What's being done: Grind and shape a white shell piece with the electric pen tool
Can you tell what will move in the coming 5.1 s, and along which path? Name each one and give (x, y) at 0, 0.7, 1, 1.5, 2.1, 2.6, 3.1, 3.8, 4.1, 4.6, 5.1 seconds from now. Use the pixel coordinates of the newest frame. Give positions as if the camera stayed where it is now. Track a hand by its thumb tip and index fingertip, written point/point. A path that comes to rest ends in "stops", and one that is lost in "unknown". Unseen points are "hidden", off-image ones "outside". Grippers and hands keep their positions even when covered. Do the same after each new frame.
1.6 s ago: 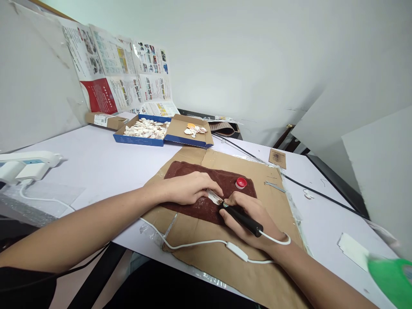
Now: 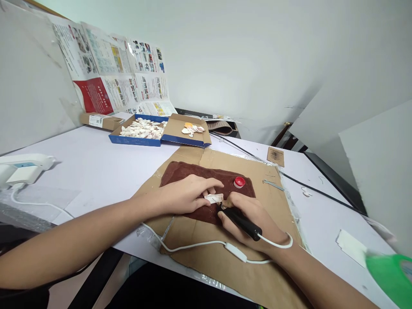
black electric pen tool with white cord: (242, 222) (242, 225) (241, 228) (238, 228) (239, 224) (244, 211) (248, 202) stops
left hand: (206, 199)/(222, 189) (209, 203)/(229, 191) (210, 206)/(226, 187) (211, 209)/(221, 184) (211, 207)/(218, 183) (213, 207)/(220, 185) (208, 204)/(223, 188) stops
right hand: (224, 211)/(233, 217) (224, 213)/(233, 219) (223, 215)/(232, 222) (221, 215)/(231, 224) (220, 213)/(234, 219) (221, 204)/(234, 209) (225, 198)/(232, 203) stops

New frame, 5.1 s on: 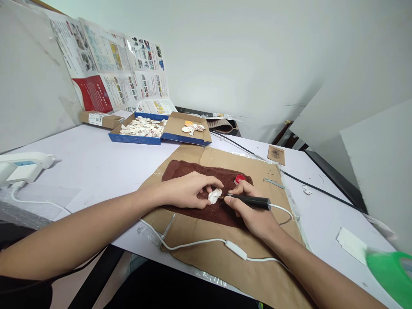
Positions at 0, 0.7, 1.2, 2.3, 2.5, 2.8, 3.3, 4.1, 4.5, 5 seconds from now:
black electric pen tool with white cord: (248, 201) (248, 201) (243, 219) (247, 216) (245, 220) (245, 219) (239, 223) (231, 225) (239, 203) (250, 202)
left hand: (206, 202)/(223, 190) (206, 202)/(223, 190) (207, 202)/(221, 189) (209, 200)/(220, 189) (204, 197)/(220, 187) (205, 196)/(221, 185) (206, 197)/(222, 185) (207, 199)/(221, 190) (205, 199)/(220, 194) (203, 200)/(215, 196)
right hand: (224, 195)/(234, 201) (224, 196)/(235, 202) (220, 207)/(232, 212) (225, 206)/(236, 211) (225, 207)/(235, 212) (225, 207)/(234, 213) (222, 208)/(232, 216) (219, 208)/(222, 218) (219, 197)/(231, 203) (227, 195)/(239, 201)

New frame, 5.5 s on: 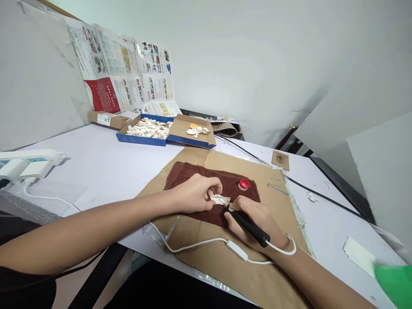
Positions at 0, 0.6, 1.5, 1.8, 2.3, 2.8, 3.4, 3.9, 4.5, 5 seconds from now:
black electric pen tool with white cord: (248, 226) (234, 233) (238, 231) (227, 234) (223, 217) (241, 204) (256, 210) (257, 217) (258, 214) (259, 208)
left hand: (206, 203)/(218, 197) (209, 204)/(221, 190) (211, 204)/(216, 201) (213, 205)/(216, 204) (210, 209)/(214, 205) (212, 205)/(211, 206) (209, 206)/(212, 205) (209, 203)/(217, 202) stops
right hand: (229, 211)/(238, 218) (223, 212)/(226, 223) (218, 219)/(225, 219) (218, 213)/(219, 222) (211, 203)/(215, 207) (221, 195)/(231, 204) (233, 198)/(240, 207) (236, 206)/(239, 210) (238, 204)/(241, 209) (239, 201)/(242, 206)

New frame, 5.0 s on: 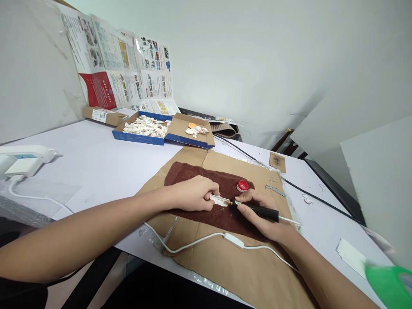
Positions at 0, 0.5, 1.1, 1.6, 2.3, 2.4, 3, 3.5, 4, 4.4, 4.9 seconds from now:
black electric pen tool with white cord: (257, 210) (256, 222) (255, 226) (252, 226) (248, 226) (249, 226) (249, 226) (251, 226) stops
left hand: (206, 203)/(214, 202) (210, 206)/(216, 201) (215, 209)/(223, 201) (220, 209)/(221, 201) (223, 211)/(217, 201) (223, 213)/(217, 198) (217, 212)/(225, 192) (214, 204)/(228, 195) (212, 204)/(228, 196) (212, 202)/(229, 198) (212, 200)/(230, 199)
right hand: (238, 203)/(241, 207) (235, 210)/(241, 217) (234, 212)/(240, 221) (230, 211)/(241, 222) (228, 210)/(238, 220) (229, 210)/(239, 221) (228, 211)/(240, 222) (231, 211)/(242, 222) stops

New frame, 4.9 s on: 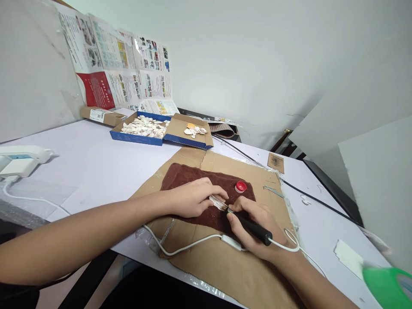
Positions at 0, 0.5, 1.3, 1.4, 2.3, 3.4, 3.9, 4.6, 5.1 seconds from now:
black electric pen tool with white cord: (251, 227) (251, 230) (251, 240) (250, 240) (251, 233) (248, 231) (247, 231) (250, 213) (251, 213)
right hand: (230, 212)/(240, 221) (230, 215)/(239, 224) (232, 220)/(230, 226) (232, 220)/(231, 227) (234, 216)/(229, 218) (230, 214)/(235, 221) (228, 214)/(235, 223) (226, 207)/(227, 205) (226, 201)/(232, 208)

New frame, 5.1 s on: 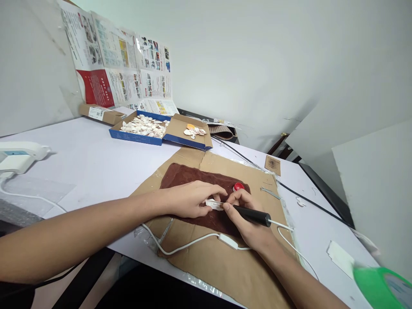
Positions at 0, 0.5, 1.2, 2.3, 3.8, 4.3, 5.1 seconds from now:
black electric pen tool with white cord: (248, 214) (240, 240) (248, 234) (244, 238) (236, 247) (251, 229) (246, 212)
left hand: (206, 207)/(226, 198) (205, 208)/(227, 201) (205, 208)/(225, 202) (206, 207)/(225, 202) (206, 210)/(224, 202) (205, 210)/(224, 201) (206, 209)/(219, 206)
right hand: (224, 201)/(230, 208) (222, 220)/(226, 228) (226, 219)/(230, 226) (225, 221)/(231, 229) (222, 219)/(228, 230) (227, 213)/(234, 222) (222, 204)/(229, 210)

